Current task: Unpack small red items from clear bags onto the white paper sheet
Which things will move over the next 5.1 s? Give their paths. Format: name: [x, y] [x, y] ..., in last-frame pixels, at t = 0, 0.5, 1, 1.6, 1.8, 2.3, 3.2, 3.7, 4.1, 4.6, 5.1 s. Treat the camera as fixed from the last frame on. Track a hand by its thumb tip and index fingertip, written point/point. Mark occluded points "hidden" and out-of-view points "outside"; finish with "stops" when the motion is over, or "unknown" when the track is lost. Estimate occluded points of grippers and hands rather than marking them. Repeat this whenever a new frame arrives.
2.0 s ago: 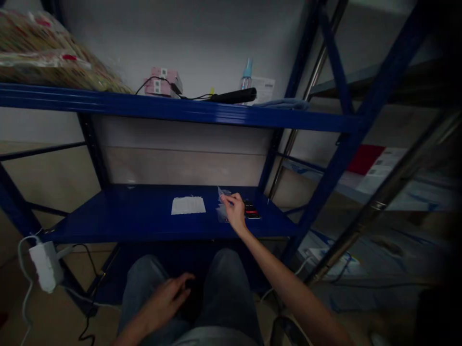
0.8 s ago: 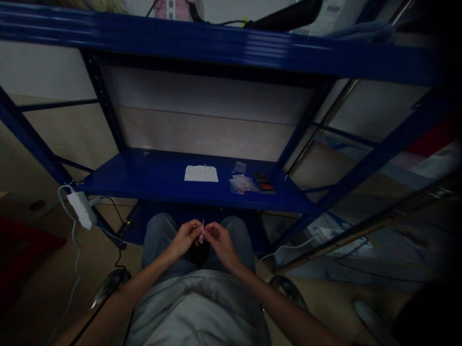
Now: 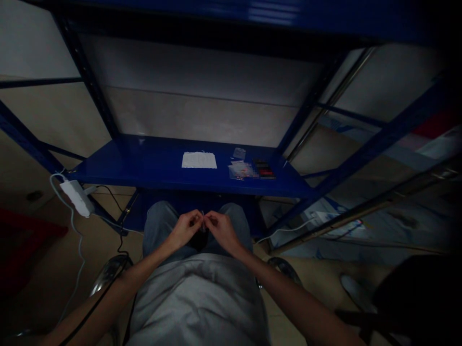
small clear plastic bag: [203, 221] [203, 224] [204, 223] [202, 217] [208, 208] [205, 206] [198, 206] [200, 206] [184, 192] [165, 162] [164, 165]
left hand: [205, 219]/[204, 223] [204, 219]/[204, 223] [201, 225]/[202, 226] [199, 223]/[198, 226] [198, 209]/[196, 205] [200, 208]/[199, 207] [194, 208]/[196, 199] [197, 212]/[201, 214] [183, 194]/[183, 194] [168, 168]/[168, 165] [183, 179]/[187, 180]
right hand: [205, 219]/[203, 223] [204, 216]/[202, 221] [207, 223]/[204, 225] [210, 218]/[206, 218] [210, 210]/[209, 214] [215, 203]/[213, 202] [207, 207]/[202, 210] [207, 208]/[203, 210] [206, 194]/[205, 202] [201, 147]/[201, 154] [197, 154]/[198, 157]

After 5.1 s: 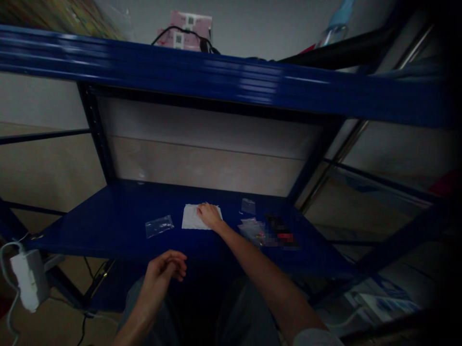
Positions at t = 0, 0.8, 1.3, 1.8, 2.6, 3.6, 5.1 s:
small clear plastic bag: hidden hidden [250, 231] [215, 314] [222, 338] outside outside
left hand: [180, 260]/[186, 259] [177, 312]/[184, 322] [185, 318]/[193, 329] outside/[222, 316] [204, 332]/[204, 327] outside outside
right hand: [199, 208]/[199, 211] [227, 195]/[226, 201] [253, 228]/[253, 229] outside/[208, 330] [226, 343]/[223, 340] outside outside/[208, 337]

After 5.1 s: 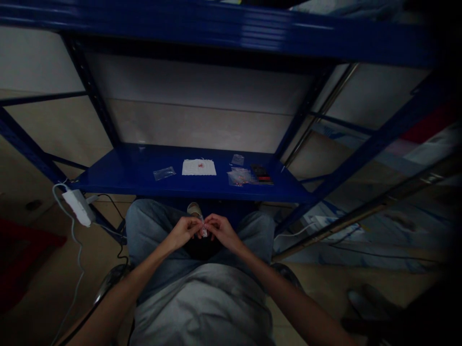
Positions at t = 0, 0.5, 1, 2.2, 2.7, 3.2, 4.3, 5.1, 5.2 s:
small clear plastic bag: [204, 230] [203, 229] [204, 228] [206, 225] [207, 219] [206, 217] [203, 210] [164, 168] [165, 168]
left hand: [206, 225]/[205, 232] [208, 226]/[204, 232] [208, 228]/[205, 233] [202, 231]/[203, 236] [197, 216]/[197, 213] [199, 216]/[198, 214] [199, 215]/[202, 207] [161, 168]/[161, 166] [162, 167]/[157, 162]
right hand: [204, 225]/[204, 225] [204, 226]/[202, 224] [206, 225]/[205, 229] [208, 229]/[206, 218] [216, 220]/[214, 214] [220, 212]/[219, 204] [212, 212]/[202, 214] [211, 155]/[210, 167] [206, 153]/[206, 162]

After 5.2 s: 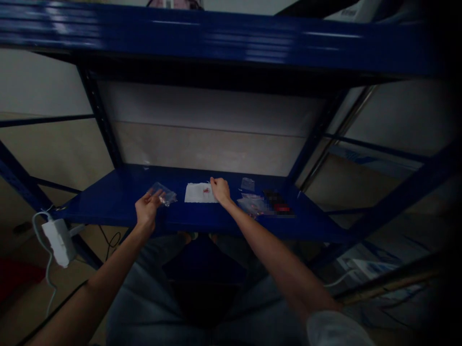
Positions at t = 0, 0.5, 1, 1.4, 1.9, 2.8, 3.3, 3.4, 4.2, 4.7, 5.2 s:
small clear plastic bag: hidden hidden hidden hidden [248, 208] [223, 259] [207, 279] [207, 282] [210, 281] [210, 280] [211, 265]
left hand: [160, 194]/[155, 187] [169, 206]/[170, 194] [169, 212]/[173, 194] [168, 208]/[169, 193] [202, 293]/[220, 271] [213, 270]/[217, 272] [211, 279]/[209, 284] [211, 281]/[207, 285] [211, 286]/[213, 288] [203, 285]/[203, 290] [202, 269]/[203, 263]
right hand: [211, 177]/[211, 187] [207, 180]/[208, 185] [206, 181]/[207, 186] [212, 173]/[212, 178] [250, 209]/[253, 205] [240, 259]/[232, 259] [225, 270]/[228, 261] [217, 277]/[214, 276] [213, 279]/[210, 283] [218, 283]/[218, 283] [221, 269]/[218, 269]

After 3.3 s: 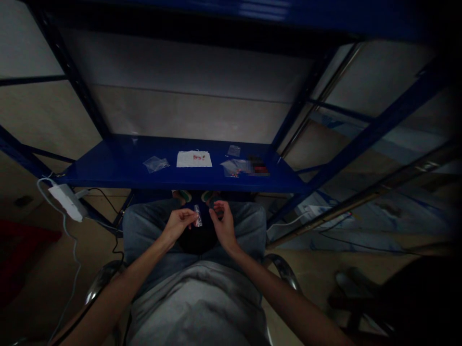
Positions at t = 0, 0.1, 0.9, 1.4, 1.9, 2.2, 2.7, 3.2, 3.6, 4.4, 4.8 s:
small clear plastic bag: [197, 216] [197, 218] [200, 218] [201, 219] [201, 209] [202, 209] [202, 208] [199, 208] [191, 202] [158, 163] [158, 163]
left hand: [200, 215]/[199, 219] [200, 216]/[198, 220] [201, 220]/[202, 222] [195, 221]/[195, 224] [194, 211]/[194, 208] [195, 209]/[197, 208] [195, 210]/[195, 208] [193, 208]/[196, 201] [184, 201]/[188, 204] [152, 164]/[153, 166] [188, 166]/[192, 161]
right hand: [211, 210]/[213, 205] [204, 214]/[203, 214] [202, 216]/[200, 220] [206, 220]/[206, 220] [208, 210]/[206, 211] [212, 206]/[210, 204] [218, 201]/[208, 204] [209, 206]/[201, 211] [207, 207]/[203, 216] [191, 148]/[194, 151] [195, 149]/[196, 152]

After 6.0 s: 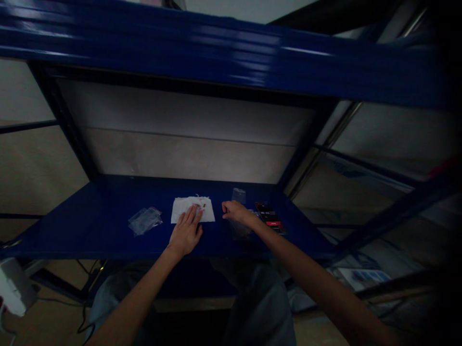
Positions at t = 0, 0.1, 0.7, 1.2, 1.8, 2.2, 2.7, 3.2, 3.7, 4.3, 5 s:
small clear plastic bag: hidden hidden hidden hidden [239, 222] [236, 221] [232, 211] [205, 321] [205, 328] [195, 341] [195, 342]
bunch of small red items: [198, 201] [198, 201] [198, 205] [198, 207] [197, 211] stops
left hand: [200, 226]/[203, 210] [200, 226]/[203, 211] [201, 226]/[200, 210] [201, 226]/[199, 225] [195, 237]/[196, 225] [193, 280]/[200, 255] [180, 317]/[190, 294] [191, 335]/[195, 322] [195, 332]/[195, 331] [197, 334]/[199, 334] [193, 339]/[196, 340]
right hand: [226, 217]/[225, 213] [227, 215]/[225, 214] [200, 203]/[198, 204] [197, 209]/[196, 209] [246, 230]/[246, 225] [240, 227]/[239, 228] [238, 214]/[236, 214] [215, 327]/[215, 319] [216, 309]/[214, 305] [201, 336]/[196, 332] [197, 334]/[192, 343]

